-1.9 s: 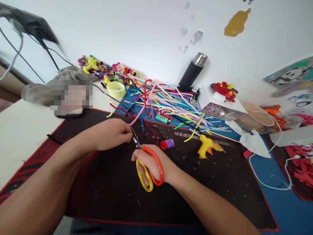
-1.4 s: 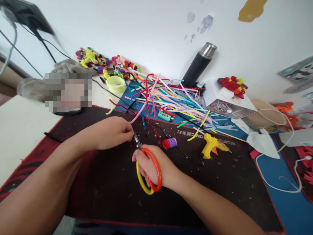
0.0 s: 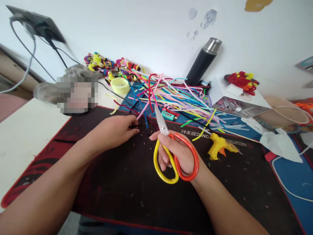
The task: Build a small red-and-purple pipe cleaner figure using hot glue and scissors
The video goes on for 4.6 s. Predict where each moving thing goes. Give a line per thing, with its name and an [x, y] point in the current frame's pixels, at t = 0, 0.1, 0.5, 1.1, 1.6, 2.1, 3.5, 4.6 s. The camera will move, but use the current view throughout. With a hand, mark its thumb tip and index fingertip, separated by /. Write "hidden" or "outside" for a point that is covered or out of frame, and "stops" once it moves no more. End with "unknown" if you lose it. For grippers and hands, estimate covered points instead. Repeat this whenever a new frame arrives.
scissors with red and yellow handles: [169, 144] [170, 143] [170, 142] [172, 142] [170, 143] [170, 144] [167, 145] [178, 140]
long black pipe cleaner: [133, 127] [134, 127] [136, 120] [151, 128] [148, 133] [148, 134] [147, 137] [152, 134]
left hand: [138, 129]/[136, 128] [139, 129]/[137, 128] [150, 124]/[144, 127] [165, 135]/[154, 135] [160, 138]/[156, 139] [163, 139]/[156, 141] [159, 143]/[153, 144] [163, 136]/[161, 143]
right hand: [157, 133]/[149, 140] [159, 132]/[151, 139] [158, 133]/[153, 137] [157, 132]/[157, 134] [155, 137]/[158, 138] [153, 137]/[158, 138] [153, 141]/[155, 141] [160, 130]/[164, 132]

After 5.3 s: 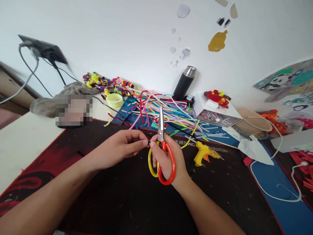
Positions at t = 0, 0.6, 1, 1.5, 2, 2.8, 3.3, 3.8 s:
left hand: [155, 143]/[147, 150] [148, 141]/[144, 147] [148, 139]/[144, 145] [149, 143]/[144, 148] stops
right hand: [146, 142]/[151, 144] [148, 141]/[149, 142] [149, 140]/[149, 141] [148, 139]/[149, 143] [146, 140]/[147, 144] [148, 139]/[148, 143] [151, 137]/[149, 142] [149, 139]/[146, 143]

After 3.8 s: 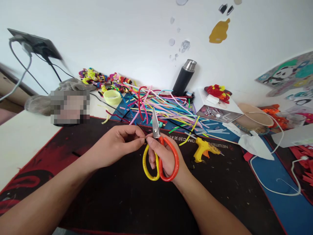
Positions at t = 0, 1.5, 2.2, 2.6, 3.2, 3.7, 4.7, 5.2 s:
scissors with red and yellow handles: [159, 146] [157, 149] [159, 148] [158, 149] [159, 148] [151, 152] stops
long black pipe cleaner: [143, 138] [140, 140] [140, 141] [139, 141] [137, 140] [122, 124] [121, 122] [122, 118]
left hand: [148, 140]/[143, 146] [147, 143]/[143, 149] [148, 144]/[145, 148] [147, 144]/[143, 150] [145, 145]/[139, 150] [135, 125]/[130, 131] [132, 123]/[130, 129] [133, 121]/[131, 127]
right hand: [147, 136]/[145, 140] [147, 142]/[147, 144] [148, 143]/[148, 144] [148, 143]/[148, 144] [147, 142]/[148, 144] [142, 149]/[141, 152] [139, 148]/[139, 150] [140, 143]/[138, 142]

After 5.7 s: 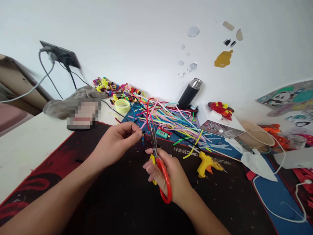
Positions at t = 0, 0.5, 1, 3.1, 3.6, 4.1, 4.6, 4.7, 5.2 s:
scissors with red and yellow handles: [157, 162] [155, 168] [154, 168] [152, 171] [152, 171] [135, 193] [157, 166] [158, 166] [163, 162]
long black pipe cleaner: [134, 128] [131, 129] [125, 129] [94, 142] [94, 143] [101, 138] [74, 148] [75, 147] [84, 134]
left hand: [144, 133]/[140, 138] [145, 136]/[142, 142] [140, 137]/[140, 141] [138, 144]/[134, 149] [137, 145]/[133, 150] [137, 135]/[136, 136] [128, 137]/[130, 139] [128, 138]/[131, 140] [125, 140]/[129, 142]
right hand: [144, 164]/[144, 153] [138, 169]/[143, 157] [137, 168]/[141, 157] [141, 167]/[142, 173] [140, 168]/[142, 175] [123, 201]/[128, 207] [145, 159]/[141, 168] [147, 157]/[141, 167] [159, 148]/[146, 160]

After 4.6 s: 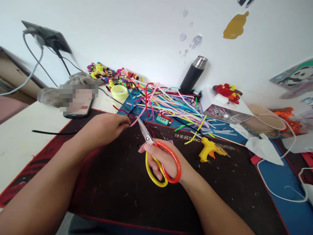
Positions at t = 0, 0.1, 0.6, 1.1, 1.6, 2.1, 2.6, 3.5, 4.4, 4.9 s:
scissors with red and yellow handles: [156, 150] [156, 150] [162, 146] [162, 145] [164, 143] [164, 144] [163, 144] [164, 144] [165, 143] [162, 144]
long black pipe cleaner: [68, 134] [70, 133] [79, 121] stops
left hand: [126, 124]/[129, 126] [126, 124]/[130, 127] [124, 127]/[128, 129] [128, 123]/[132, 123] [132, 122]/[131, 123] [127, 119]/[130, 118] [137, 138]/[141, 139] [137, 137]/[142, 138] [140, 126]/[139, 129] [125, 108]/[130, 105]
right hand: [142, 143]/[140, 153] [144, 141]/[140, 152] [157, 131]/[145, 145] [158, 131]/[145, 145] [159, 129]/[147, 142] [160, 129]/[147, 141] [159, 128]/[147, 141] [155, 132]/[147, 142] [158, 129]/[148, 140] [154, 133]/[146, 144]

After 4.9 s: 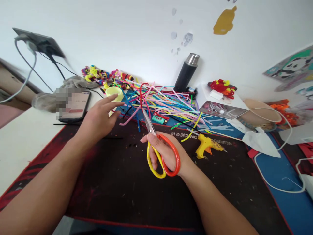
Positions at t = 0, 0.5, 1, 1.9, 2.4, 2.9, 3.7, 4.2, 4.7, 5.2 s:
scissors with red and yellow handles: [157, 143] [156, 143] [154, 144] [150, 148] stops
small black pipe cleaner piece: [131, 145] [134, 144] [136, 143] [125, 112] [122, 111] [122, 112] [121, 113] stops
left hand: [120, 109]/[125, 105] [133, 141]/[133, 141] [136, 144]/[135, 148] [129, 115]/[129, 117] [128, 114]/[128, 116] [127, 115]/[128, 118] [127, 116]/[127, 119] [126, 116]/[126, 119] [126, 116]/[125, 119] [125, 114]/[125, 117]
right hand: [147, 132]/[141, 143] [144, 133]/[141, 143] [143, 134]/[141, 147] [147, 150]/[136, 141] [138, 140]/[137, 144] [133, 149]/[135, 147] [131, 150]/[136, 148] stops

